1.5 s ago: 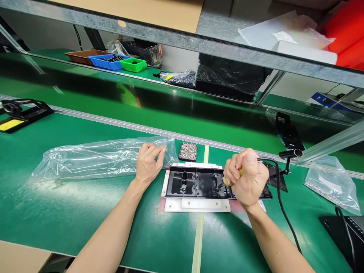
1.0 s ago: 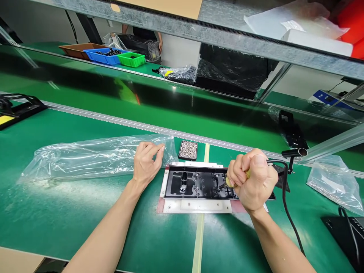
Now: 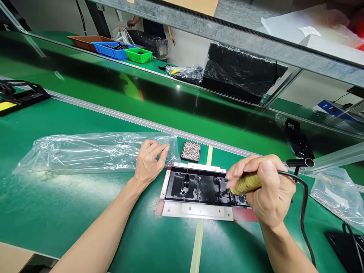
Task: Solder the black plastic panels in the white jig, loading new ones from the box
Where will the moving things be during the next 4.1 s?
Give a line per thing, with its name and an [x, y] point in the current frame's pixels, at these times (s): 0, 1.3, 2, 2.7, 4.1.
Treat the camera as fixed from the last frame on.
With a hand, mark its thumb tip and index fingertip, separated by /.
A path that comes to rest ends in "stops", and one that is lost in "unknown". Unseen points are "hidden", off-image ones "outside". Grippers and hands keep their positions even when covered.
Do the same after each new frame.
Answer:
left hand: [167, 149]/[171, 146] [169, 150]/[172, 148] [172, 152]/[175, 150] stops
right hand: [263, 161]/[248, 173] [270, 157]/[259, 181] [274, 157]/[261, 183] stops

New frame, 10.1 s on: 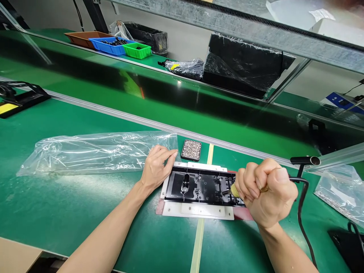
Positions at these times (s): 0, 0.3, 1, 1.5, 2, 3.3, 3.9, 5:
right hand: [277, 163]/[262, 191] [276, 163]/[262, 191] [276, 164]/[262, 192] [275, 163]/[261, 191] [270, 165]/[261, 192] stops

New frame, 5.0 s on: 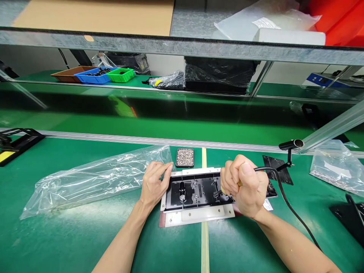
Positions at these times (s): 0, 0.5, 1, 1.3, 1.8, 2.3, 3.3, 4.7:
left hand: [171, 168]/[174, 164] [171, 168]/[175, 164] [171, 168]/[174, 164] [171, 168]/[174, 164] [171, 167]/[174, 164] [173, 169]/[177, 165] [191, 188]/[188, 173] [189, 185]/[189, 175]

